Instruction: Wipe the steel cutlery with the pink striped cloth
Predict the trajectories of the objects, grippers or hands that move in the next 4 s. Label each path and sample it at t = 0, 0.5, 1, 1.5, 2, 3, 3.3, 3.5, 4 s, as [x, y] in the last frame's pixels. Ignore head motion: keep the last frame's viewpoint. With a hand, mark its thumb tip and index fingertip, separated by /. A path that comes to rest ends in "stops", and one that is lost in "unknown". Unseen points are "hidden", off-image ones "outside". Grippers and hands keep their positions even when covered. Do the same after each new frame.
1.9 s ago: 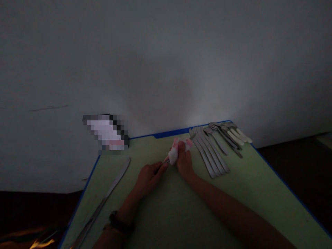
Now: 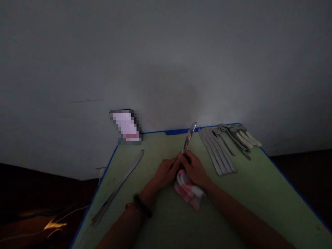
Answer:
pink striped cloth: [188, 190] [188, 190] [188, 190] [188, 190] [190, 203] [188, 189] [179, 182] [176, 166] [171, 159]
steel table knife: [185, 147] [196, 153] [197, 154] [203, 147] [199, 156] [205, 151] stops
steel table knife: [120, 186] [120, 186] [120, 186] [120, 186] [120, 186] [120, 186] [120, 186] [120, 186] [125, 178]
left hand: [181, 161]/[183, 169] [187, 167]/[185, 173] [193, 176]/[193, 174] [202, 196]/[204, 185] [197, 193]/[191, 182] [187, 171]/[188, 168] [171, 156]/[172, 153] [163, 155]/[164, 149] [134, 171]/[134, 166]
right hand: [181, 156]/[179, 158] [194, 150]/[195, 157] [197, 153]/[198, 158] [202, 148]/[203, 152] [199, 156]/[201, 156] [196, 158]/[195, 155] [181, 167]/[181, 162] [181, 157]/[179, 155] [171, 167]/[174, 149]

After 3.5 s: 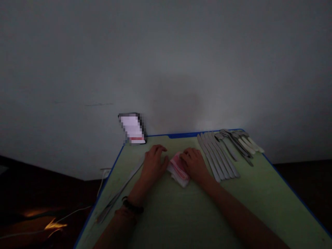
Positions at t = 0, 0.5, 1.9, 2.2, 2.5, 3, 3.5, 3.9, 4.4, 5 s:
pink striped cloth: [178, 169] [173, 162] [176, 151] [176, 152] [176, 147] [179, 149] [180, 146] [185, 144] [188, 143] [185, 142]
steel table knife: [123, 188] [127, 177] [148, 175] [157, 179] [160, 166] [176, 160] [178, 161] [178, 158] [184, 163] [180, 159]
left hand: [166, 158]/[167, 152] [137, 173]/[138, 168] [153, 171]/[154, 167] [164, 170]/[162, 174] [168, 155]/[169, 166] [179, 159]/[178, 169] [181, 163]/[182, 164] [180, 161]/[180, 166] [185, 171]/[182, 177] [180, 163]/[181, 166]
right hand: [183, 160]/[181, 158] [173, 170]/[177, 153] [187, 153]/[185, 148] [188, 150]/[186, 145] [187, 150]/[187, 146] [188, 148]/[181, 149] [189, 146]/[183, 145] [192, 145]/[186, 143] [193, 141]/[186, 141] [194, 141]/[189, 140]

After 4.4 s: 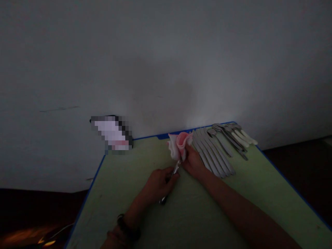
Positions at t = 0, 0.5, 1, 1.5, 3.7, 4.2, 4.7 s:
pink striped cloth: [179, 145] [176, 143] [176, 144] [167, 157] [175, 147] stops
steel table knife: [175, 169] [170, 165] [165, 159] [148, 145] [171, 161] [173, 166] [167, 170]
left hand: [178, 175]/[176, 182] [173, 167]/[174, 169] [167, 163]/[168, 167] [155, 158]/[151, 160] [173, 166]/[173, 175] [175, 173]/[168, 189] [168, 176]/[160, 192]
right hand: [185, 140]/[177, 142] [186, 140]/[180, 140] [183, 142]/[180, 142] [169, 159]/[173, 149] [182, 142]/[172, 147] [188, 140]/[178, 139] [188, 138]/[181, 138]

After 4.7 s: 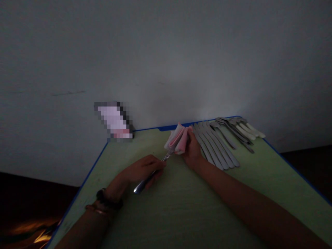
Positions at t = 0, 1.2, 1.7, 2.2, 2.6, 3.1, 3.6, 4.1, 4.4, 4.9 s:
pink striped cloth: [177, 139] hidden [174, 141] [171, 142] [175, 142] [177, 140] [174, 140] [173, 140] [172, 140] [170, 137]
steel table knife: [165, 158] [164, 160] [163, 160] [165, 159] [166, 159] [172, 152] [174, 145] [175, 142] [173, 142] [171, 138]
left hand: [166, 164]/[157, 180] [167, 164]/[161, 177] [167, 161]/[162, 177] [169, 160]/[163, 175] [170, 160]/[164, 177] [169, 167]/[169, 172] [169, 159]/[170, 165] [169, 158]/[172, 160] [169, 156]/[171, 160] [166, 152]/[164, 164]

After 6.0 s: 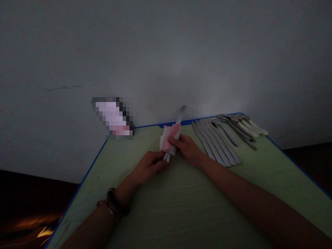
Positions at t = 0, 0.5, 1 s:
right hand: [171, 140]/[169, 141] [170, 143]/[169, 142] [175, 135]/[173, 135]

